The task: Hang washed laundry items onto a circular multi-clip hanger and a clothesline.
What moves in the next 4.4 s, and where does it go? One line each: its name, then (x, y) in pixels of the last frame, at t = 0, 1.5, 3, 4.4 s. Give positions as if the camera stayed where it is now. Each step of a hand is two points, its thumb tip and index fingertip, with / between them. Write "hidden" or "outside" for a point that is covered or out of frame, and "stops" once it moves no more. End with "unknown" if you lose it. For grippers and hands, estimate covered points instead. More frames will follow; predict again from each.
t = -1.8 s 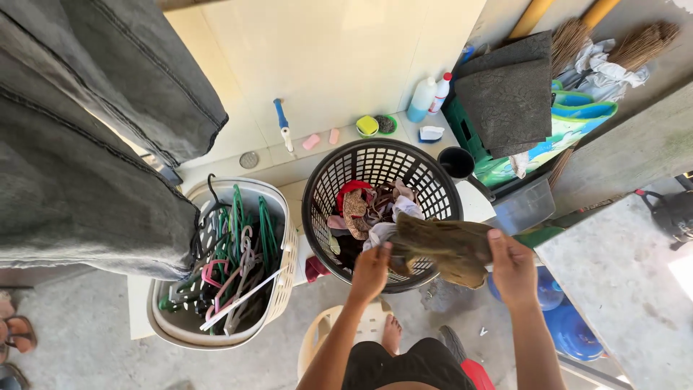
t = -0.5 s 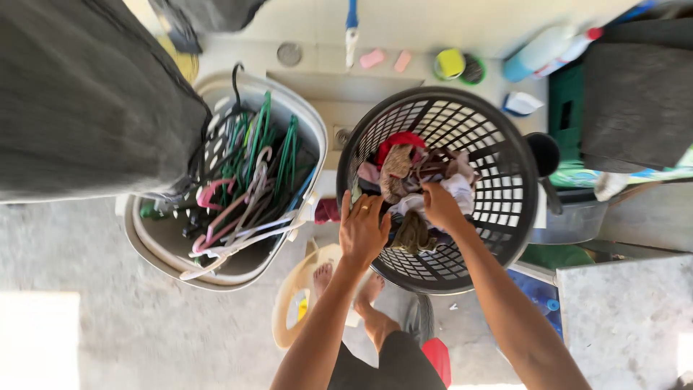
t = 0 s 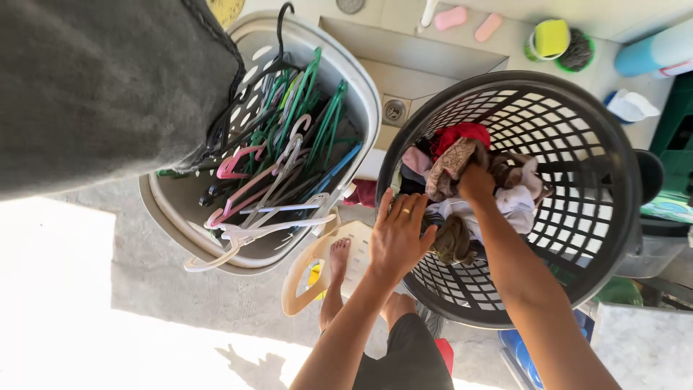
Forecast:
pink underwear: hidden (537, 294) outside (524, 369)
left hand: (435, 226)/(422, 195) (478, 246)/(481, 236) (528, 389)/(519, 376) (575, 356)/(584, 341)
right hand: (467, 173)/(478, 148) (647, 347)/(620, 331) outside/(559, 352) (517, 385)/(520, 346)

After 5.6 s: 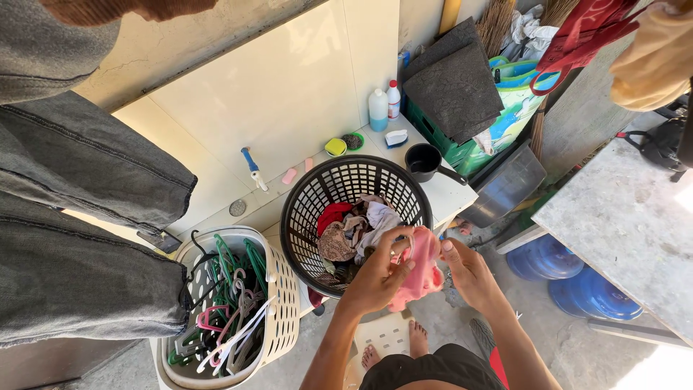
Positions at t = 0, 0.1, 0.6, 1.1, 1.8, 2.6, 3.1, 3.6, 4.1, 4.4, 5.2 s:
pink underwear: (418, 269) (418, 271) (428, 243) (427, 285) (449, 259) outside outside outside outside outside hidden
left hand: (411, 260)/(405, 238) (418, 265)/(416, 225) (413, 250)/(413, 238) (437, 249)/(438, 227) (503, 212)/(502, 198) unknown
right hand: (448, 243)/(434, 252) (446, 241)/(428, 246) (444, 257)/(444, 234) (471, 246)/(470, 238) (537, 220)/(555, 219) unknown

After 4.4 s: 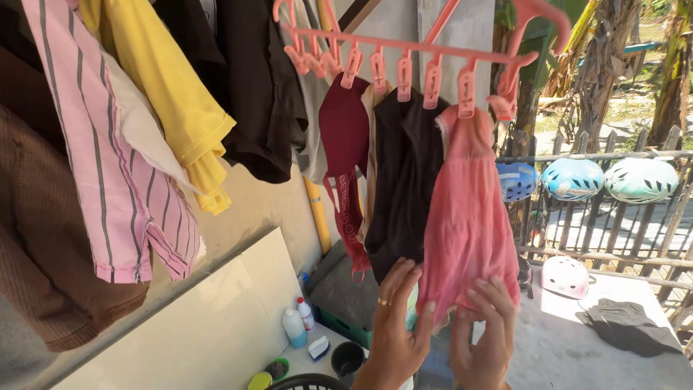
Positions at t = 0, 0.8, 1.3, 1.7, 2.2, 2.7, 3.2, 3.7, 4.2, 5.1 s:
left hand: (432, 305)/(415, 269) outside outside outside outside outside outside outside outside outside
right hand: (463, 306)/(472, 292) outside outside outside outside outside outside outside outside outside

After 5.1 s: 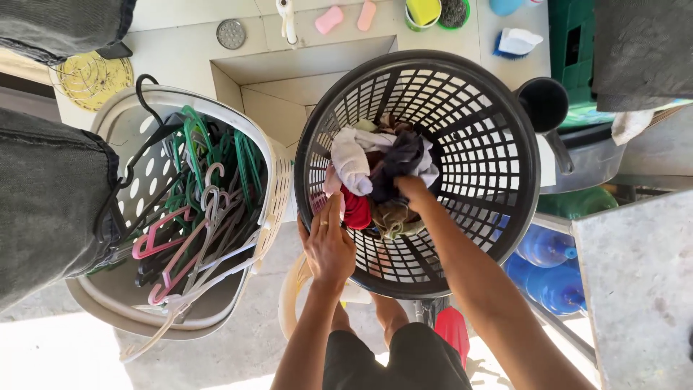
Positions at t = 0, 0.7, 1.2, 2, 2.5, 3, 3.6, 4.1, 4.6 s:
beige lace bra: hidden hidden hidden hidden hidden (376, 133) (425, 185) (584, 352) outside
white garment: (353, 157) (353, 157) (353, 157) (353, 157) (384, 144) (415, 206) stops
dark navy garment: (398, 160) (459, 109) (410, 163) (410, 163) (410, 163) hidden hidden hidden hidden
dark brown garment: hidden (408, 148) (398, 169) (419, 206) (447, 182) stops
left hand: (335, 227)/(335, 192) (336, 225)/(334, 189) (337, 225)/(332, 189) (342, 227)/(336, 198) (340, 227)/(335, 188) (352, 224)/(343, 183) (353, 220)/(351, 182) (366, 208)/(361, 185) (465, 273)/(470, 259)
right hand: (394, 179)/(398, 178) (477, 125)/(477, 113) (414, 208)/(409, 200) (456, 170)/(469, 170) (379, 192)/(371, 166) (378, 148)/(374, 138) (470, 192)/(470, 186) (533, 236)/(552, 221) (540, 270)/(571, 234)

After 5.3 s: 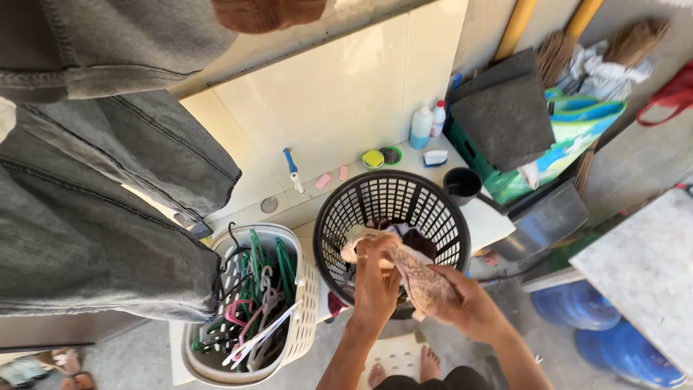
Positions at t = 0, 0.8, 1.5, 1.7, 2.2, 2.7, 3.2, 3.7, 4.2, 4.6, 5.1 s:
beige lace bra: (417, 276) (423, 258) (475, 309) (540, 357) outside outside outside hidden hidden hidden hidden
left hand: (400, 264)/(394, 239) (435, 268)/(431, 255) (489, 273)/(489, 267) (597, 334)/(617, 308) unknown
right hand: (429, 306)/(427, 271) (435, 295)/(482, 238) (506, 303)/(512, 293) (574, 348)/(595, 335) unknown

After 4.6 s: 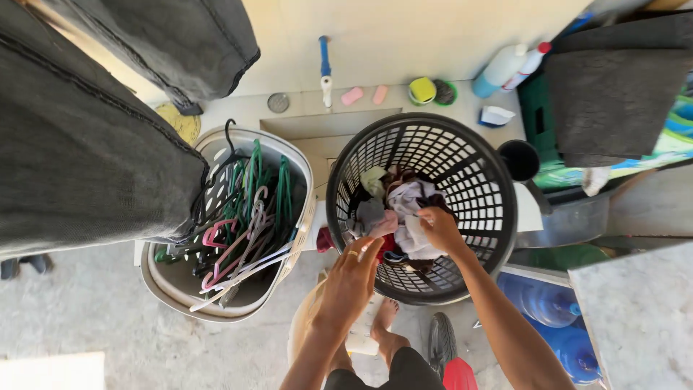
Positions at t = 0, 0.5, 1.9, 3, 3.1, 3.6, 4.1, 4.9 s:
pale pink bra with mauve straps: hidden (409, 162) (469, 263) (526, 240) (527, 239) (647, 339) hidden hidden
left hand: (375, 260)/(379, 239) (383, 242)/(383, 219) (464, 245)/(477, 254) (530, 267)/(540, 235) (523, 296)/(539, 231) outside unknown
right hand: (421, 220)/(419, 211) (406, 184)/(397, 170) (493, 281)/(514, 245) (510, 272)/(518, 262) (523, 269)/(531, 261) outside unknown

